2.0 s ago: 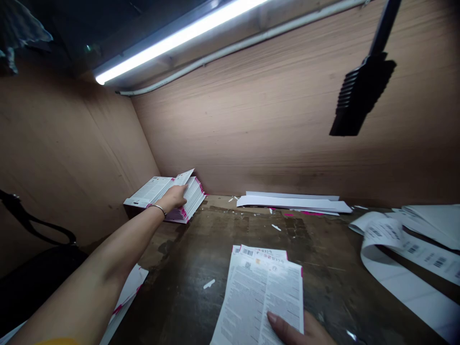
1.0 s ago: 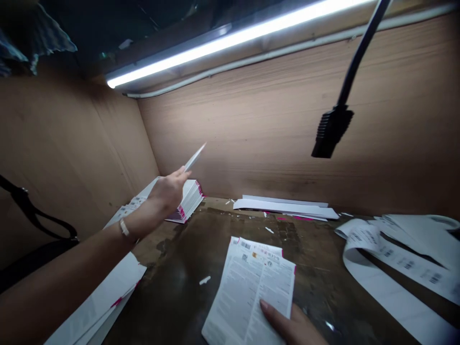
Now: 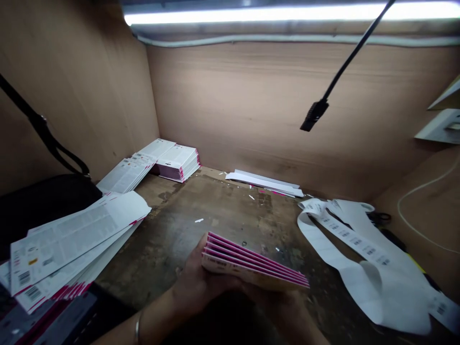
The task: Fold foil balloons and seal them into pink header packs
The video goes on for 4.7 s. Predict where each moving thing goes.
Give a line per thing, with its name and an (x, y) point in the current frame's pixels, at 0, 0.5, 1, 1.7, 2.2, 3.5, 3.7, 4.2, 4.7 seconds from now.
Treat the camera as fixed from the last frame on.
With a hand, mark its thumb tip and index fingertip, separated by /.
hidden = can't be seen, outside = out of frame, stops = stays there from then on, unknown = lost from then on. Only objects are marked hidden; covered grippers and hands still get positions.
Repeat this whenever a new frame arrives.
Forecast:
stack of pink balloon packs: (253, 265) (243, 286) (254, 260) (239, 280) (238, 279) stops
white paper strip: hidden hidden hidden hidden hidden (270, 196) (286, 232) (288, 281) (273, 275)
left hand: (236, 276)/(230, 249) (205, 226)/(224, 245) (224, 263)/(228, 247) (224, 286)/(234, 278) (227, 290)/(235, 284) (251, 184)/(248, 184) (260, 221)/(260, 223) (241, 248)/(243, 229) (245, 250)/(236, 255)
right hand: (246, 276)/(245, 261) (257, 294)/(247, 273) (259, 270)/(255, 248) (245, 260)/(241, 262) (233, 260)/(225, 250) (233, 255)/(228, 248) (252, 251)/(253, 232) (272, 257)/(277, 270) (261, 255)/(259, 244)

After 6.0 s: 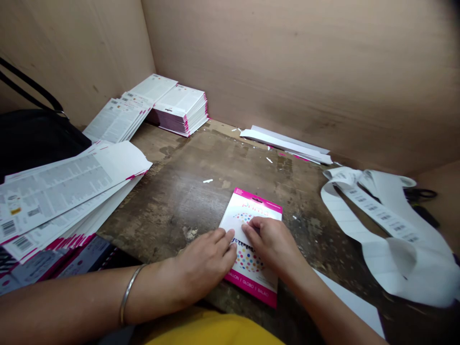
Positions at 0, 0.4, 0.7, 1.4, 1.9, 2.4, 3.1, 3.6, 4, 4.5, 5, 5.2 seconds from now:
stack of pink balloon packs: (249, 245) (249, 245) (249, 245) (255, 250) (254, 253) (261, 240) (261, 246) (276, 252) (279, 245) (266, 246) stops
white paper strip: (320, 280) (310, 271) (310, 271) (307, 269) (293, 261) (292, 237) (271, 240) (265, 248) (273, 232) (256, 235) stops
left hand: (226, 258)/(233, 248) (227, 256)/(233, 250) (226, 222)/(224, 206) (251, 231)/(245, 217) (246, 236)/(236, 218) (250, 229)/(234, 211) (250, 232)/(238, 209) (253, 236)/(246, 214) (246, 231)/(267, 250) (230, 218)/(230, 213) (235, 222)/(238, 223) (239, 228)/(242, 228)
right hand: (246, 226)/(252, 239) (252, 249)/(245, 234) (251, 254)/(244, 237) (289, 252)/(287, 237) (297, 248)/(300, 265) (243, 272)/(243, 238) (274, 248)/(290, 221) (289, 257)/(274, 236) (296, 246)/(278, 226) (277, 244)/(265, 231) (268, 241)/(260, 229) (267, 239)/(259, 228)

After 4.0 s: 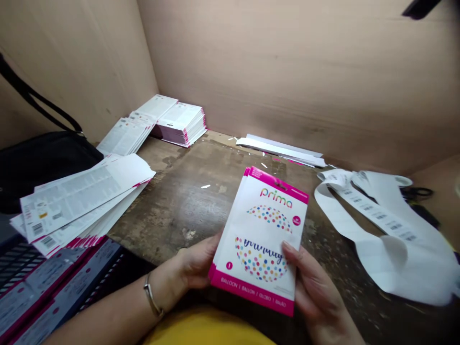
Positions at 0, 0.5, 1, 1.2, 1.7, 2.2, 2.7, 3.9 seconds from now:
stack of pink balloon packs: (263, 238) (257, 243) (250, 242) (250, 243) (247, 239) stops
white paper strip: (263, 230) (250, 234) (245, 233) (247, 234) (247, 231) (243, 232) (244, 231) (241, 228)
left hand: (236, 227)/(256, 245) (224, 218)/(225, 214) (230, 223)/(233, 224) (234, 228)/(237, 229) (235, 231)/(235, 234) (236, 227)/(238, 228) stops
right hand: (283, 242)/(271, 226) (269, 242)/(260, 232) (260, 240)/(255, 230) (260, 238)/(254, 228) (267, 258)/(262, 238) (231, 265)/(236, 229) (250, 274)/(248, 238) (238, 274)/(239, 239)

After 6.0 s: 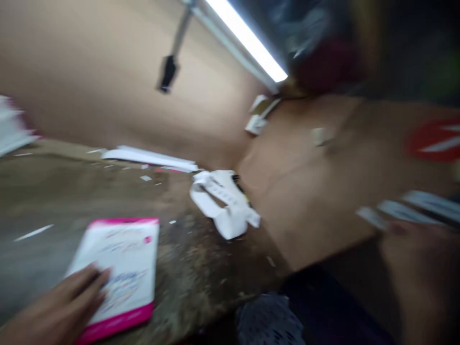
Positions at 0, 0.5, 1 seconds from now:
barcode sticker: hidden (118, 240) (118, 261)

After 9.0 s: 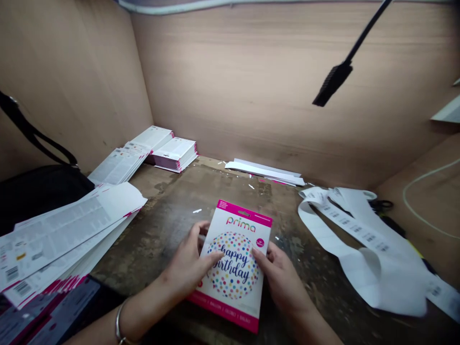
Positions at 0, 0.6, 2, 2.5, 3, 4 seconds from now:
stack of pink balloon packs: (233, 262) (235, 278) (230, 259) stops
white paper strip: hidden hidden (271, 172) (271, 171) (273, 171) (260, 259)
left hand: (223, 255)/(220, 231) (228, 285)/(236, 276) (244, 168)/(243, 166) (244, 167)/(242, 166) (256, 176)/(255, 177) (244, 246)/(239, 248)
right hand: (254, 245)/(247, 239) (237, 251)/(228, 233) unknown

